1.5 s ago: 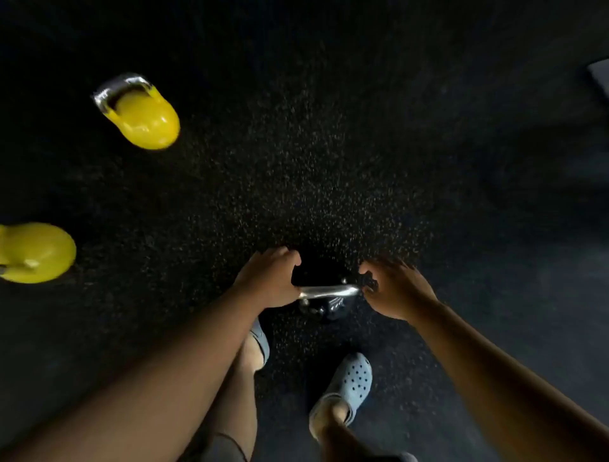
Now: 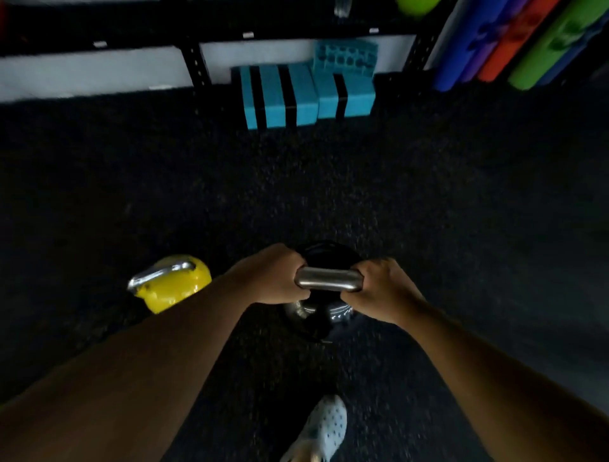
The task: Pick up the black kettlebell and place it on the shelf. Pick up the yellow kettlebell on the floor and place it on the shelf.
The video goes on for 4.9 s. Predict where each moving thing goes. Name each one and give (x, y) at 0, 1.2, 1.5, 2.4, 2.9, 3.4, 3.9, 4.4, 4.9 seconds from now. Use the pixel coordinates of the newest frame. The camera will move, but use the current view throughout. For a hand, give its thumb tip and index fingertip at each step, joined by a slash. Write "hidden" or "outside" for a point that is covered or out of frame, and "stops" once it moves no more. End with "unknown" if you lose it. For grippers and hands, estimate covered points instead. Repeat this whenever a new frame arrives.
black kettlebell with steel handle: (324, 293) outside outside outside outside stops
yellow kettlebell with steel handle: (174, 283) (174, 283) (174, 283) (174, 283) (174, 283) (174, 283) (174, 283) (172, 282) (146, 224)
left hand: (304, 284)/(294, 282) outside outside outside outside (79, 130)/(86, 130) (99, 272)/(104, 265) (149, 286)/(145, 285) (113, 210)/(113, 213)
right hand: (345, 287)/(353, 286) outside outside outside outside (127, 79)/(128, 84) (145, 229)/(145, 232) (175, 274)/(176, 265) (135, 198)/(141, 193)

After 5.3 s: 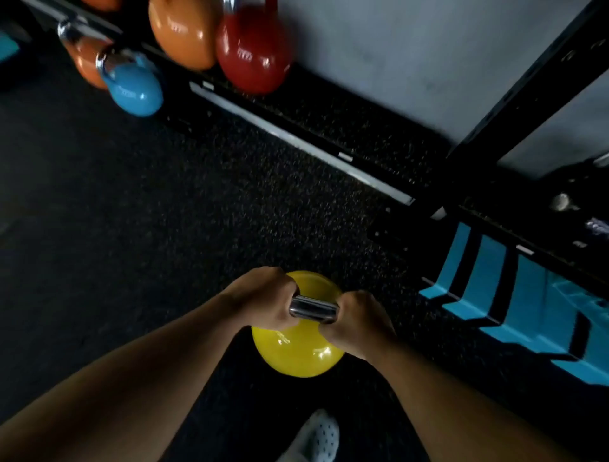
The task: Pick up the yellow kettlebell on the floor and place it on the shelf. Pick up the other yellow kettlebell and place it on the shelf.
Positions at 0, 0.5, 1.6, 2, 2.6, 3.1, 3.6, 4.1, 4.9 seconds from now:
yellow kettlebell with steel handle: (300, 322) (371, 176) (396, 115) (399, 116) (398, 102) (405, 94) stops
left hand: (293, 316)/(281, 312) (374, 139)/(364, 136) (406, 58)/(410, 54) (406, 55)/(411, 55) (386, 65)/(400, 30) (183, 107)/(194, 104) outside outside outside
right hand: (324, 325)/(337, 321) (398, 149)/(409, 148) (440, 66)/(437, 66) (441, 70)/(440, 65) (424, 60)/(430, 32) (246, 71)/(245, 71) outside outside outside

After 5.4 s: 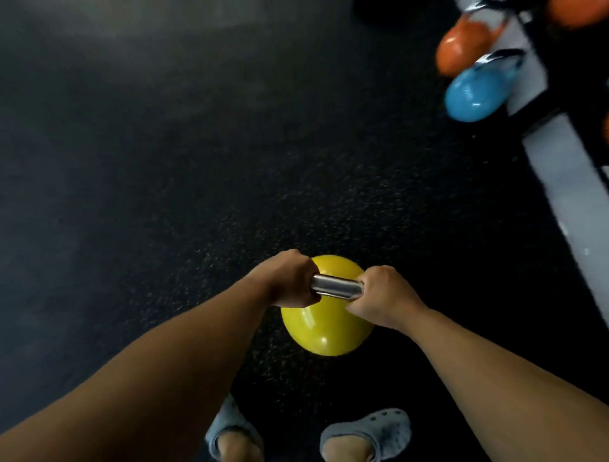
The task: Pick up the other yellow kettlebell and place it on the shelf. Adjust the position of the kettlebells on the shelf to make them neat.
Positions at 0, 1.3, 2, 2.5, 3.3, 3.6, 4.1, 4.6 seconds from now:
yellow kettlebell with steel handle: (328, 305) outside outside outside outside stops
left hand: (315, 296)/(313, 290) outside outside outside outside outside unknown
right hand: (353, 304)/(369, 302) outside outside outside outside unknown

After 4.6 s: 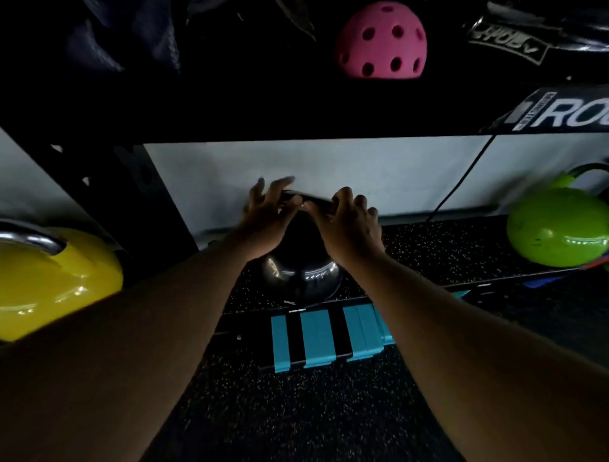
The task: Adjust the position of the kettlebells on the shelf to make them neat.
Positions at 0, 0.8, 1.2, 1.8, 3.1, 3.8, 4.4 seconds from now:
black kettlebell with steel handle: (303, 257) (293, 254) (283, 252) (282, 253) (293, 244) stops
yellow kettlebell with steel handle: (52, 279) (52, 279) (52, 279) (52, 279) (52, 279) (39, 287) (55, 282)
left hand: (300, 194)/(291, 174) (281, 180)/(267, 168) (274, 177)/(269, 167) (273, 181)/(270, 169) (97, 305)/(109, 289) outside outside
right hand: (307, 203)/(333, 201) (319, 209)/(305, 198) (301, 211)/(299, 194) (299, 214)/(298, 197) (164, 264)/(168, 262) outside/(3, 215) outside/(2, 242)

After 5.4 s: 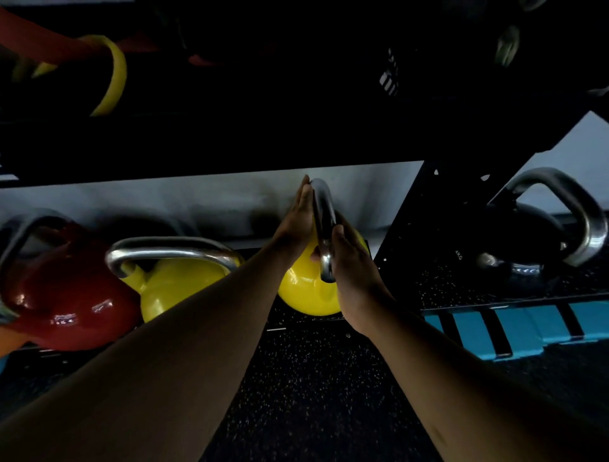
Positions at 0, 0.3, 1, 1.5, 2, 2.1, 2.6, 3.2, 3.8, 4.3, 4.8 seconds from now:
yellow kettlebell with steel handle: (186, 284) (186, 284) (186, 284) (186, 284) (186, 284) (186, 284) (211, 293) (207, 281) (214, 278) stops
left hand: (304, 191)/(305, 179) (303, 193)/(308, 183) (303, 191)/(306, 183) (305, 190)/(304, 184) (214, 218)/(214, 218) (173, 220)/(175, 223) (136, 231)/(122, 221) (157, 209)/(169, 202) (166, 204)/(176, 190) (161, 205)/(178, 193) (166, 204)/(179, 197)
right hand: (335, 228)/(317, 216) (329, 230)/(314, 217) (330, 229)/(321, 212) (331, 228)/(321, 210) (273, 232)/(279, 210) (232, 242)/(245, 219) (162, 246)/(194, 249) (167, 247)/(178, 227) (171, 242)/(179, 219) (174, 245)/(182, 223) (168, 239)/(178, 221)

